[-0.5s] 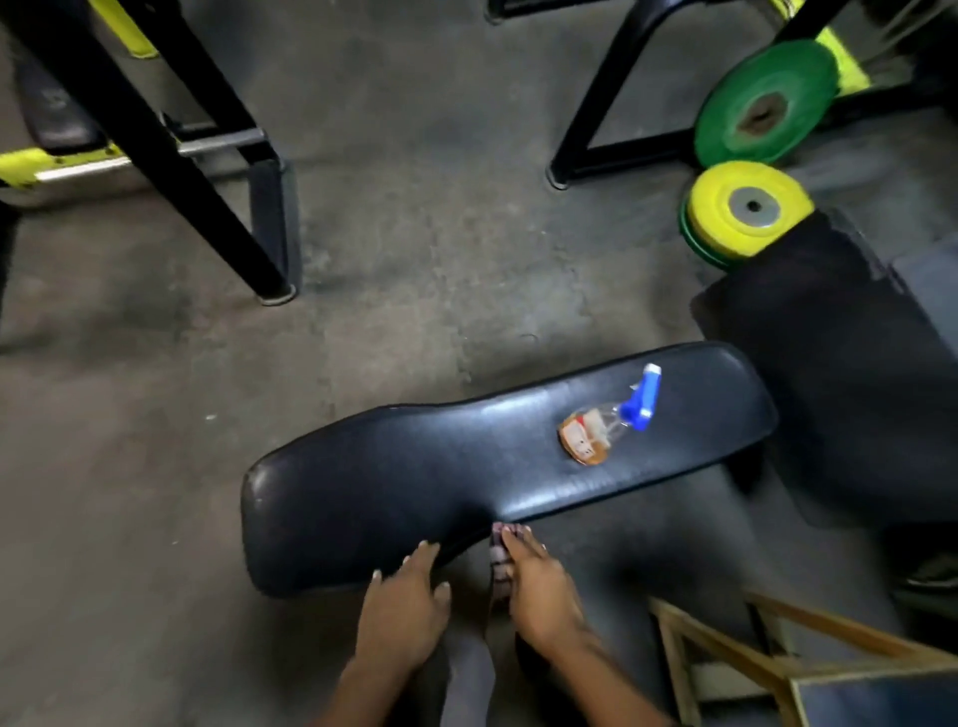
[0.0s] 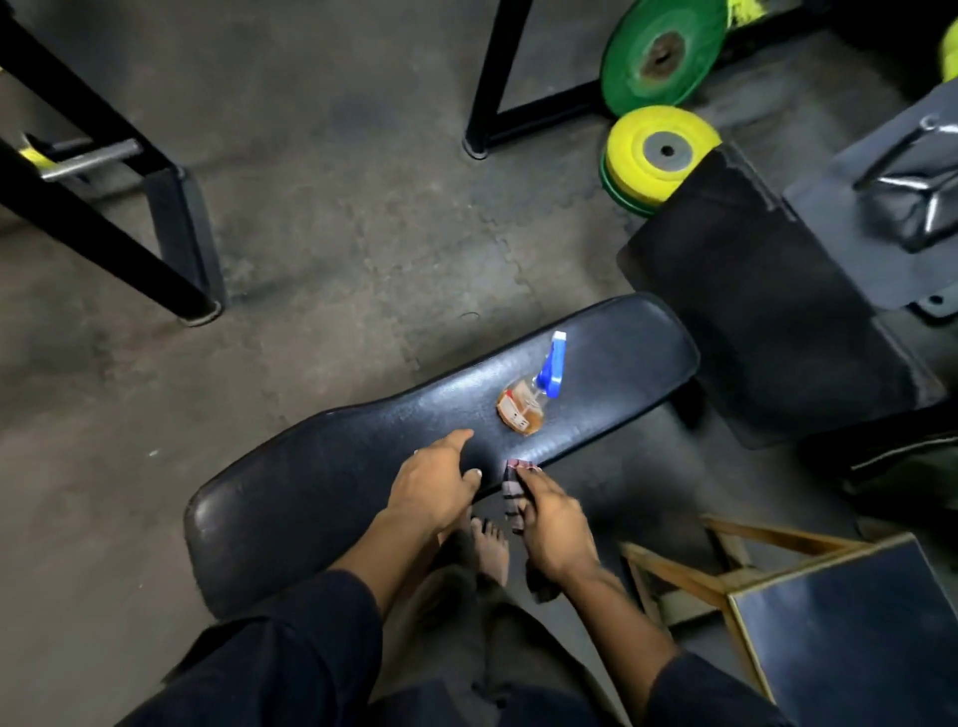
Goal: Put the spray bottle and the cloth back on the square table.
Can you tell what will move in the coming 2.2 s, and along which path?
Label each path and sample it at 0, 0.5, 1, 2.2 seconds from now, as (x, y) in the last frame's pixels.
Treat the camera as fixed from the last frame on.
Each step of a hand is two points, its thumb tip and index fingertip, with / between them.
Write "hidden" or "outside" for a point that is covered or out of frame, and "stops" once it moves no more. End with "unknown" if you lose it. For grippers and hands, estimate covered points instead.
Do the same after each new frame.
spray bottle with blue nozzle: (533, 396) (542, 384) (573, 426) (864, 636)
checkered cloth: (515, 501) (581, 492) (623, 533) (879, 704)
left hand: (476, 472)/(466, 426) (539, 402)/(539, 342) (579, 435)/(580, 417) outside
right hand: (534, 511)/(515, 463) (597, 499)/(585, 462) (630, 543)/(632, 506) outside/(849, 687)

